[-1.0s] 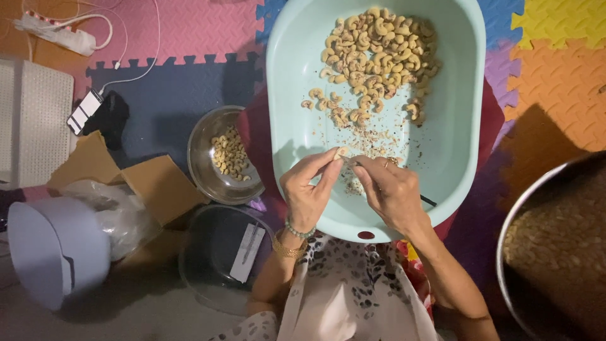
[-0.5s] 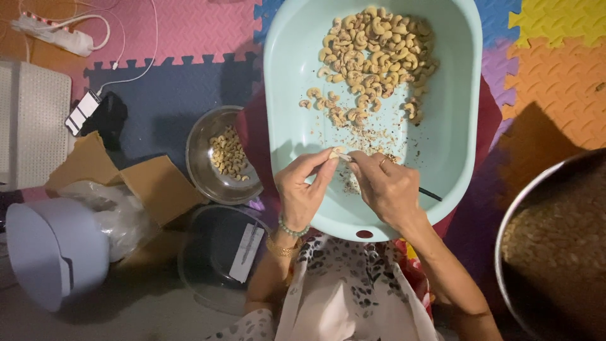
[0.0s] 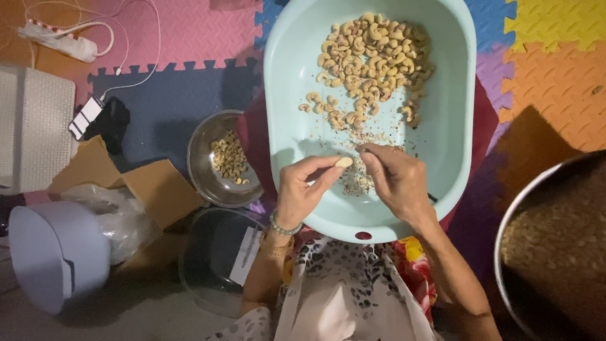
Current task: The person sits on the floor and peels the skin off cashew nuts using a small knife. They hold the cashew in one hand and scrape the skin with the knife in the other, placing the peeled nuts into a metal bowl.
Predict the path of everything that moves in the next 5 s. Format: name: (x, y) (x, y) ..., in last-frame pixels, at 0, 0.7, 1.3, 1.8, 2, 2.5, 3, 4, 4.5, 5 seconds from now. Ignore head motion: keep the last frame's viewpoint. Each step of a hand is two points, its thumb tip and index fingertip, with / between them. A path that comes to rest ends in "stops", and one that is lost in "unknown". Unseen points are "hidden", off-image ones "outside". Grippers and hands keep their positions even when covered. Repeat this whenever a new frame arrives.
cashew nut: (345, 162) (348, 159) (353, 152) (362, 155) (362, 158) (365, 166) (355, 170) stops
small black-handled knife: (396, 173) (384, 161) (382, 152) (393, 157) (394, 158) (396, 175) (388, 177) (374, 181) stops
left hand: (342, 168)/(341, 158) (345, 163)/(346, 153) (352, 158)/(352, 144) (351, 158)/(357, 145) (357, 164)/(362, 150) (359, 171)/(363, 154) (343, 168)/(347, 150) (359, 181)/(356, 157) stops
right hand: (366, 153)/(359, 151) (357, 160)/(356, 156) (358, 156)/(361, 150) (367, 159)/(367, 149) (371, 154)/(367, 151) (362, 180)/(368, 159) (368, 172)/(358, 167) (378, 190)/(365, 169) (374, 190)/(365, 172) (372, 186)/(363, 167)

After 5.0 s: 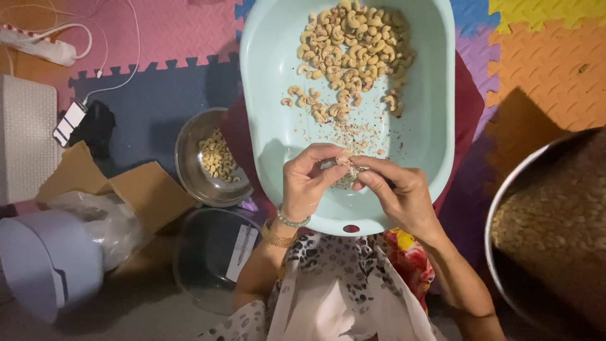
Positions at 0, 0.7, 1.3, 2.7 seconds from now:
small black-handled knife: (363, 170) (372, 161) (360, 176) (381, 170)
left hand: (346, 169)/(340, 151) (335, 162)/(337, 143) (346, 179)/(345, 153) (345, 176)/(346, 158)
right hand: (360, 177)/(351, 158) (369, 164)/(355, 151) (367, 180)/(352, 167) (362, 174)/(360, 160)

